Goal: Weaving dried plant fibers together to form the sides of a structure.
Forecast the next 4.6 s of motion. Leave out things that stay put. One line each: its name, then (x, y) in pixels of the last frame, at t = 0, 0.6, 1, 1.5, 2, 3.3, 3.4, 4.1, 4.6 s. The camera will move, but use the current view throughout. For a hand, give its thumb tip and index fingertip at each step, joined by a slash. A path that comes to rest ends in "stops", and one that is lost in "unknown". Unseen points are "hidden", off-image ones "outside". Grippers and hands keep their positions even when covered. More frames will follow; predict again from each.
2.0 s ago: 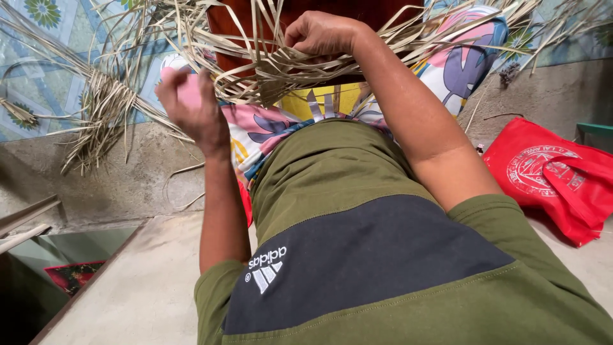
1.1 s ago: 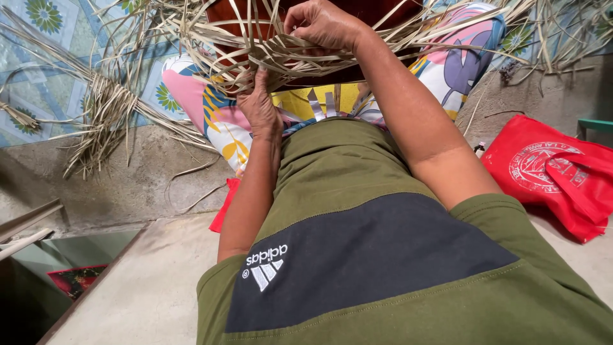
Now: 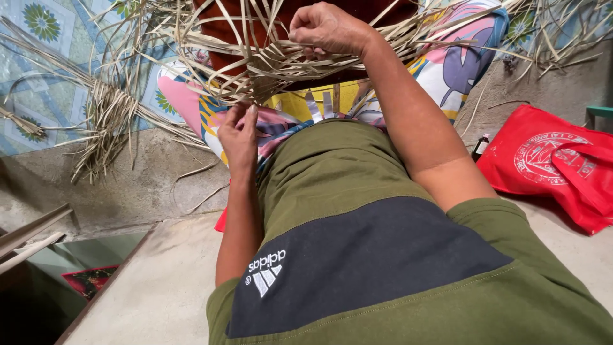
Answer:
partly woven dried-fiber basket: (270, 67) (265, 61) (265, 63) (264, 64) (264, 60) stops
left hand: (255, 110)/(253, 102) (257, 81)/(264, 87) (246, 82)/(255, 91) (189, 161)/(177, 148) (237, 69)/(236, 75) (232, 75)/(232, 80) (229, 75)/(230, 81) (232, 74)/(229, 79) (247, 84)/(247, 79)
right hand: (292, 39)/(294, 42) (293, 48)/(291, 47) (290, 42)/(286, 41) (286, 36)/(283, 32) (290, 35)/(287, 32) (284, 36)/(280, 35) (286, 35)/(283, 34) (290, 30)/(287, 26) (285, 30)/(285, 27)

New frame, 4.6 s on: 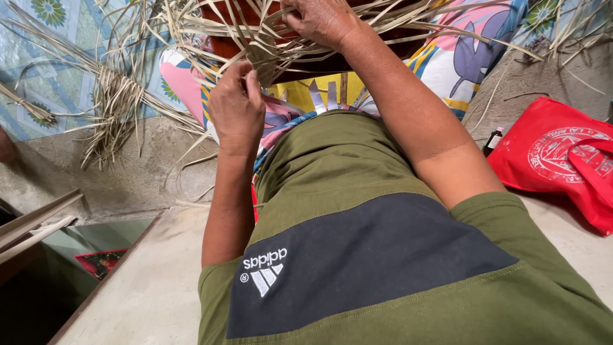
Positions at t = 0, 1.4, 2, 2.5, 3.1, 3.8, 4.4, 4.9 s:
left hand: (249, 75)/(249, 70) (247, 63)/(256, 86) (247, 77)/(243, 78) (236, 73)/(238, 77) (235, 75)/(238, 80) (242, 73)/(244, 68) (240, 75)/(233, 75) (236, 69)/(232, 68)
right hand: (289, 17)/(289, 14) (288, 34)/(281, 30) (288, 21)/(282, 16) (286, 14)/(289, 21) (290, 16)/(285, 14) (285, 24)/(276, 19) (283, 26)/(261, 24) (283, 26)/(271, 24)

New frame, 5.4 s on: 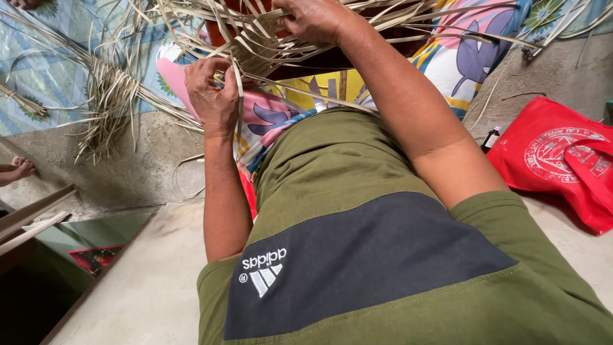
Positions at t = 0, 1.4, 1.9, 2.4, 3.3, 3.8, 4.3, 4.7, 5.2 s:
partly woven dried-fiber basket: (257, 40) (255, 23) (256, 18) (252, 18) (256, 20) (252, 14) stops
left hand: (229, 70)/(230, 69) (234, 34)/(233, 36) (231, 24)/(234, 21) (231, 26)/(233, 19) (245, 10)/(224, 13) (234, 18)/(224, 23) (223, 26)/(221, 29) (220, 30)/(220, 34) (228, 27)/(223, 33)

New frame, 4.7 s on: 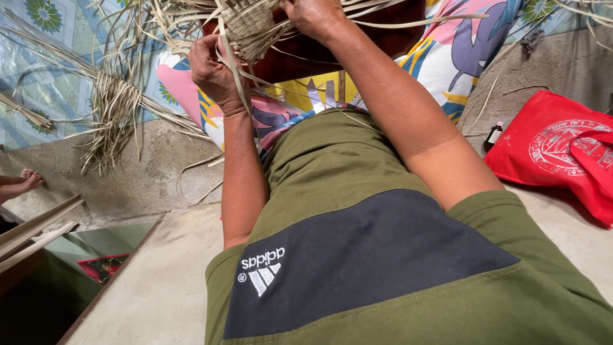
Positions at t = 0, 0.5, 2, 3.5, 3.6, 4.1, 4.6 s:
partly woven dried-fiber basket: (249, 25) (250, 23) (254, 15) (243, 14) stops
left hand: (222, 37)/(222, 42) (230, 35)/(225, 40) (247, 28)/(237, 29) (217, 41)/(212, 43) (215, 41)/(213, 41) (218, 37)/(215, 38) (221, 40)/(217, 35)
right hand: (286, 2)/(291, 9) (289, 1)/(293, 8) (297, 20)/(283, 13) (279, 10)/(275, 14) (280, 11)/(278, 15) (278, 14)/(272, 15) (278, 11)/(278, 19)

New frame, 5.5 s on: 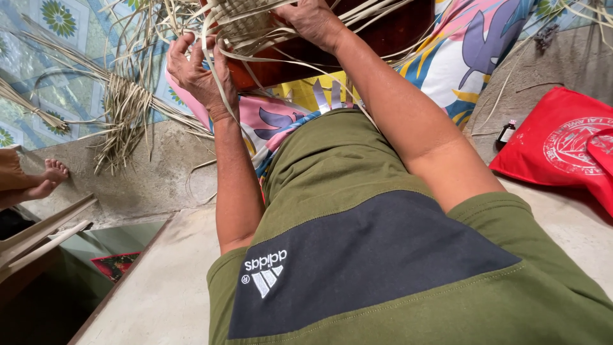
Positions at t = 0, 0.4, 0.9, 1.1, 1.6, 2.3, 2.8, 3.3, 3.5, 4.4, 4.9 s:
left hand: (222, 41)/(217, 41) (220, 37)/(210, 40) (234, 54)/(230, 55) (237, 54)/(237, 49) (227, 53)/(226, 47) (232, 46)/(228, 45) (216, 41)/(211, 38) (215, 44)/(212, 36) (216, 43)/(209, 40) (218, 42)/(213, 52) (218, 47)/(215, 53)
right hand: (279, 10)/(280, 24) (280, 11)/(269, 9) (273, 4)/(270, 5) (279, 7)/(273, 13) (269, 14)/(268, 25) (271, 16)/(273, 28) (272, 11)/(276, 24) (278, 13)/(284, 28) (277, 11)/(284, 29) (287, 11)/(285, 13) (286, 6)/(286, 10)

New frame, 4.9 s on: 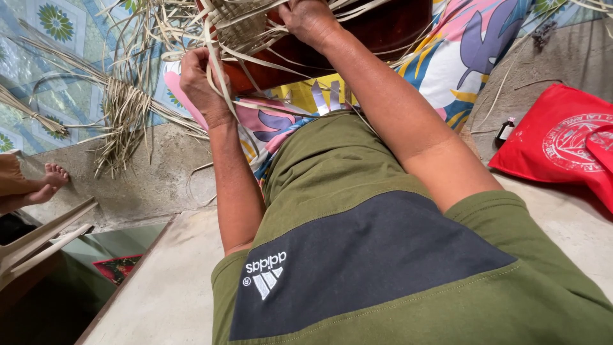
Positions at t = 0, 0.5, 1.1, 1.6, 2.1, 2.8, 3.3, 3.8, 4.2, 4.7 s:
partly woven dried-fiber basket: (241, 21) (241, 18) (231, 17) (230, 20) (224, 21) (220, 23) (221, 23) (231, 28) stops
left hand: (216, 50)/(214, 56) (218, 46)/(218, 36) (201, 43)/(210, 43) (214, 42)/(220, 48) (212, 43)/(216, 48) (207, 53)/(212, 55) (205, 54)/(210, 59) (216, 53)/(220, 57) stops
right hand: (284, 8)/(284, 12) (275, 8)/(274, 15) (267, 19)/(258, 9) (267, 8)/(269, 18) (267, 11)/(258, 21) (260, 17)/(252, 18) (264, 16)/(255, 8) outside (316, 25)/(309, 27) (279, 33)/(271, 32)

